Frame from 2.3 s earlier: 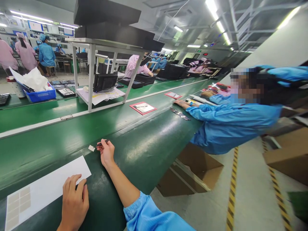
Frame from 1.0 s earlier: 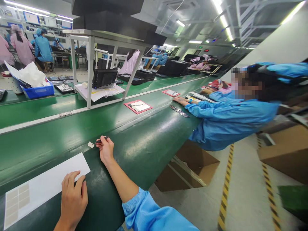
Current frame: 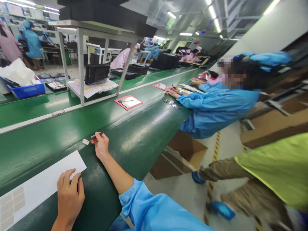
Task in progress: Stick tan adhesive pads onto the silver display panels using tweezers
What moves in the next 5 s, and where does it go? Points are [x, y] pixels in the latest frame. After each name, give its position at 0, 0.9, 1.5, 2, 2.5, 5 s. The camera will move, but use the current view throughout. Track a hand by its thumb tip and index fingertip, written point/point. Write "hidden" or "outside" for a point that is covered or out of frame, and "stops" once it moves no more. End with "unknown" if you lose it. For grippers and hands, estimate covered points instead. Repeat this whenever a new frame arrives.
black tweezers: [95, 137] [97, 135] [96, 134] [96, 135] [96, 135] [130, 124]
silver display panel on red bubble wrap: [128, 102] [128, 102] [128, 102] [128, 102] [128, 102] [115, 111]
tan adhesive pad: [86, 142] [86, 138] [85, 138] [86, 139] [85, 139] [120, 124]
left hand: [79, 178]/[80, 174] [80, 175]/[81, 171] [80, 175]/[80, 171] [79, 176]/[80, 171] [79, 176]/[80, 172] [103, 112]/[100, 113]
right hand: [95, 131]/[96, 134] [96, 128]/[97, 132] [96, 129]/[96, 131] [96, 128]/[96, 132] [95, 128]/[96, 132] [131, 120]/[129, 124]

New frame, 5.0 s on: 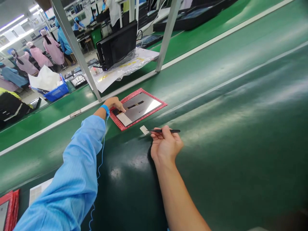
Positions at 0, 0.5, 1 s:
black tweezers: [165, 131] [170, 130] [178, 150]
silver display panel on red bubble wrap: [138, 108] [125, 112] outside
tan adhesive pad: [144, 130] [151, 127] [167, 144]
left hand: [125, 106]/[121, 107] [117, 106]/[115, 104] [104, 191]/[107, 193]
right hand: [164, 125]/[163, 129] [172, 127]/[170, 129] [190, 148]/[181, 155]

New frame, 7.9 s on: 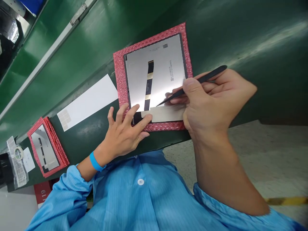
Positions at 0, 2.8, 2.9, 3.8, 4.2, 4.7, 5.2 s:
black tweezers: [193, 85] hidden hidden hidden [78, 109] [73, 112] [74, 111]
silver display panel on red bubble wrap: [154, 80] [45, 159] [46, 159] [48, 152] stops
left hand: [147, 133]/[150, 116] [46, 162]/[52, 158] [47, 163]/[52, 160] [54, 155]/[51, 154] [81, 126]/[78, 120] stops

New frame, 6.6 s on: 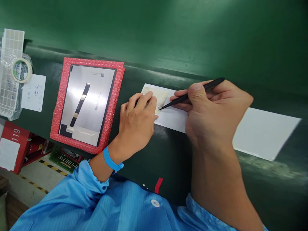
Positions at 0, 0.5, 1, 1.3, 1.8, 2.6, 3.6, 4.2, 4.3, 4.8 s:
black tweezers: [193, 94] [194, 95] [227, 91] outside outside outside outside outside outside outside
tan adhesive pad: [159, 105] [157, 109] [172, 105] [228, 97] [272, 96] [268, 94] [254, 104] [253, 104] [260, 103] [265, 95]
left hand: [152, 115]/[157, 102] [152, 115]/[156, 100] [145, 111]/[149, 97] [138, 98]/[138, 88] [141, 99]/[137, 87] [162, 109]/[157, 100] [166, 120]/[171, 121] [168, 122]/[176, 125] [168, 121]/[174, 123] [171, 118]/[173, 119]
right hand: [191, 82]/[191, 90] [192, 85]/[192, 90] [252, 73]/[229, 84] outside outside outside outside outside outside outside

